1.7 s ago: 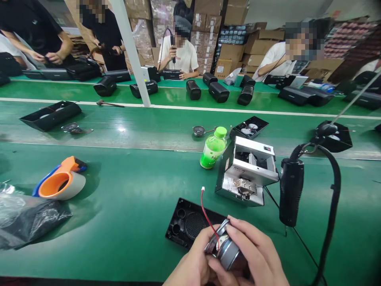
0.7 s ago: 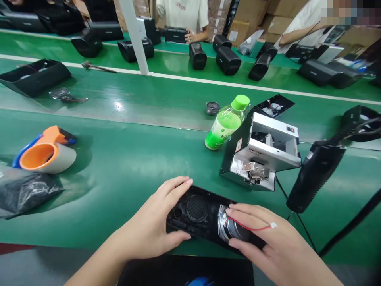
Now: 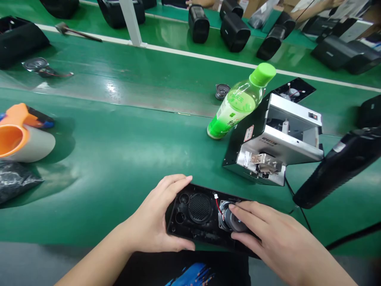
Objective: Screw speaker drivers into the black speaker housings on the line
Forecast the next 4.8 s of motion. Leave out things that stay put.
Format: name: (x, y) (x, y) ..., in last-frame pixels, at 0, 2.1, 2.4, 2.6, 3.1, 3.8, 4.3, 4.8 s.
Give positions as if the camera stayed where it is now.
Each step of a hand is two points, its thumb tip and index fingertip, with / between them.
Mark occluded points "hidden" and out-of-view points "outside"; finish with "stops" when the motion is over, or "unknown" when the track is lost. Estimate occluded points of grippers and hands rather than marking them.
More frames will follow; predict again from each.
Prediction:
round speaker driver with red wire: (37, 66) (109, 50) (176, 182) (146, 209) (167, 198) (197, 210) stops
left hand: (194, 253)/(192, 179) outside/(124, 8) (180, 198)/(178, 144) (139, 226)/(147, 201) (151, 209)/(168, 188) (192, 224)/(205, 206) (189, 219)/(204, 201) (188, 217)/(205, 204)

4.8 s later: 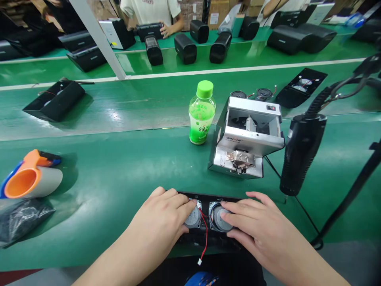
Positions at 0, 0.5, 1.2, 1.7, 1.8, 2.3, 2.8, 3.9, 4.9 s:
black electric screwdriver: (301, 154) (301, 154) (301, 154) (301, 154) (301, 154) (307, 160) outside hidden (375, 209)
left hand: (181, 224)/(194, 208) (186, 226)/(195, 211) (187, 228)/(193, 209) (189, 229)/(196, 209) (189, 229)/(196, 209) (187, 226)/(194, 210) (185, 224)/(193, 210) (200, 230)/(201, 196) (218, 230)/(222, 209)
right hand: (232, 225)/(222, 219) (230, 226)/(221, 217) (229, 225)/(220, 215) (281, 191)/(305, 174) (284, 173)/(338, 143) (298, 154)/(292, 143) outside/(351, 155) unknown

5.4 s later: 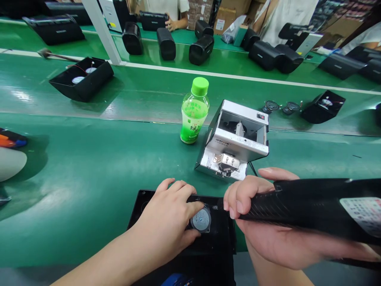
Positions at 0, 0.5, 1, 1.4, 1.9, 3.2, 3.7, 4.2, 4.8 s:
black electric screwdriver: (313, 207) (317, 218) (334, 226) (332, 224) (333, 226) hidden (360, 136) (342, 285) (299, 278)

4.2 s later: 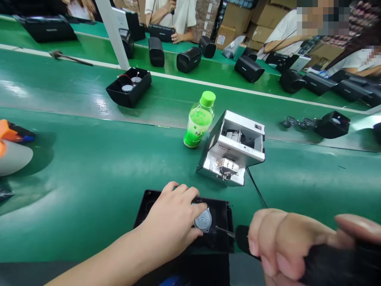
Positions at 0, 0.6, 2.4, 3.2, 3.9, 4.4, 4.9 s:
black electric screwdriver: (321, 258) (294, 258) (334, 189) hidden (228, 203) (236, 202) hidden
left hand: (202, 232)/(205, 210) (203, 232)/(202, 210) (205, 233)/(205, 212) (197, 249)/(191, 232) stops
right hand: (343, 241)/(348, 230) (290, 220)/(262, 267) unknown

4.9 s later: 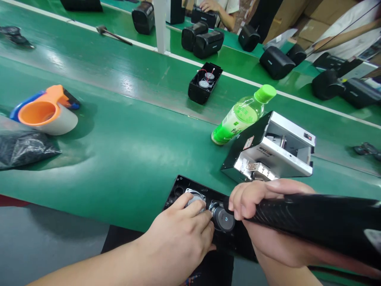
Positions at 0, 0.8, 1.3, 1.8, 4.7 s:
left hand: (219, 245)/(213, 226) (195, 209)/(203, 202) (196, 208)/(201, 196) (198, 210)/(200, 197) (187, 213)/(196, 200)

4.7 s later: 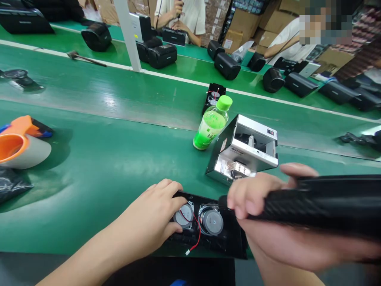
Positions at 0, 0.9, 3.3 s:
black electric screwdriver: (313, 204) (285, 193) (274, 271)

